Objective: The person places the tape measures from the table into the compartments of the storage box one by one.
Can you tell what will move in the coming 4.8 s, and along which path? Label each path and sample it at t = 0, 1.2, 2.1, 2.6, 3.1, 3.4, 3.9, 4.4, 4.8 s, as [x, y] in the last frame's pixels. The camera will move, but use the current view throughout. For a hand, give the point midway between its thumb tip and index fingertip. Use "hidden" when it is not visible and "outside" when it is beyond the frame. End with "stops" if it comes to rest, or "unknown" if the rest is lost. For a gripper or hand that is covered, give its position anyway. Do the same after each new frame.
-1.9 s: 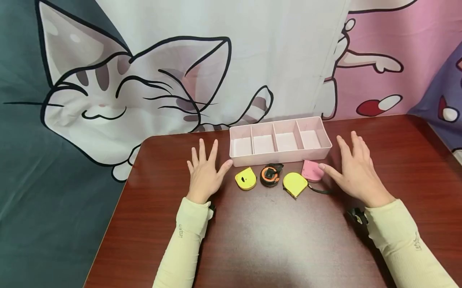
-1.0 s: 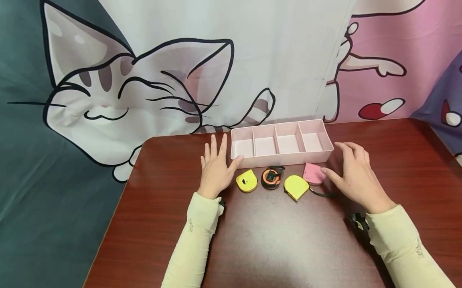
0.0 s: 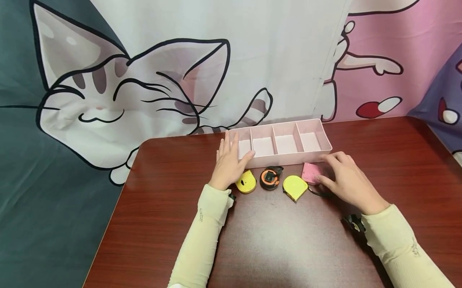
pink tape measure: [312, 174] [312, 174] [313, 177] [312, 176] [311, 174] [311, 172] [315, 170] [316, 165] [315, 164]
right hand: [318, 170] [305, 178] [309, 181] [306, 178] [308, 177] [312, 174] [314, 170] [317, 166] [318, 163]

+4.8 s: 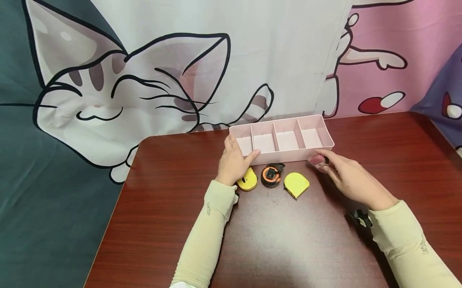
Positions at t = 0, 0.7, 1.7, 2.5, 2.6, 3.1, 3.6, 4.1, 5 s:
pink tape measure: [318, 161] [321, 156] [317, 145] [318, 136] [317, 135] [317, 130] [315, 129] [313, 131] [311, 134]
right hand: [321, 160] [326, 153] [322, 140] [322, 128] [322, 128] [322, 125] [320, 125] [315, 127] [311, 131]

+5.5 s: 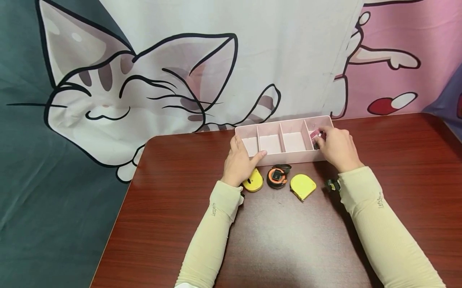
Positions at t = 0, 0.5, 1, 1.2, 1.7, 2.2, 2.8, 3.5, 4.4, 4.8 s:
right hand: [319, 134] [320, 136] [326, 140] [326, 145] [325, 147] [323, 145] [320, 137] [316, 135] [308, 150] [306, 157]

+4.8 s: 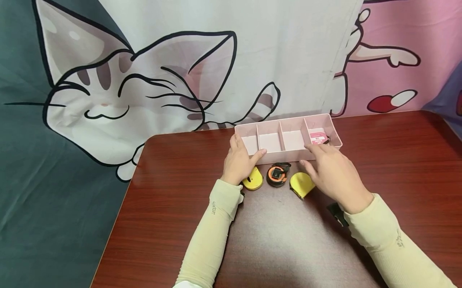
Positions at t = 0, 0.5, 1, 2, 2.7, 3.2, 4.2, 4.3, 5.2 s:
right hand: [306, 155] [302, 162] [293, 176] [293, 190] [298, 194] [297, 191] stops

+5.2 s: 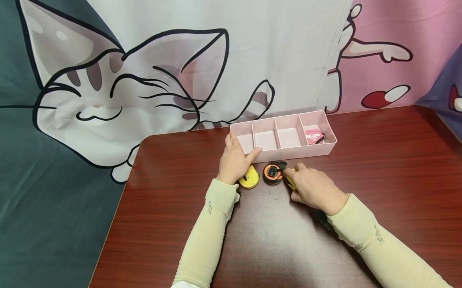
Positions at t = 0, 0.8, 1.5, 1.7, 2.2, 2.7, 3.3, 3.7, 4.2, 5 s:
yellow tape measure with black label: [292, 179] [292, 176] [291, 173] [292, 172] [295, 169] [298, 168] [299, 170] [298, 169] [297, 168] [295, 166]
right hand: [291, 187] [291, 179] [290, 175] [292, 174] [293, 169] [298, 171] [302, 167] [301, 167] [299, 166] [298, 164]

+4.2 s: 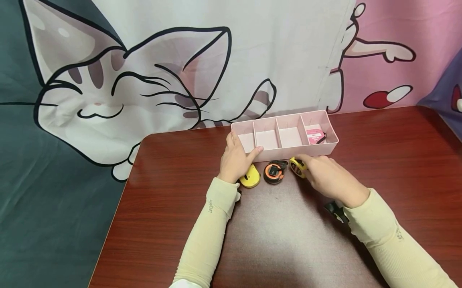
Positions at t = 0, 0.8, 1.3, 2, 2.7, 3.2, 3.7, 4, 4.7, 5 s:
yellow tape measure with black label: [298, 167] [297, 165] [296, 162] [296, 157] [296, 153] [295, 147] [294, 141] [295, 138] [293, 133] [292, 134]
right hand: [300, 166] [299, 164] [299, 161] [299, 154] [301, 150] [302, 144] [301, 136] [301, 134] [299, 129] [299, 129]

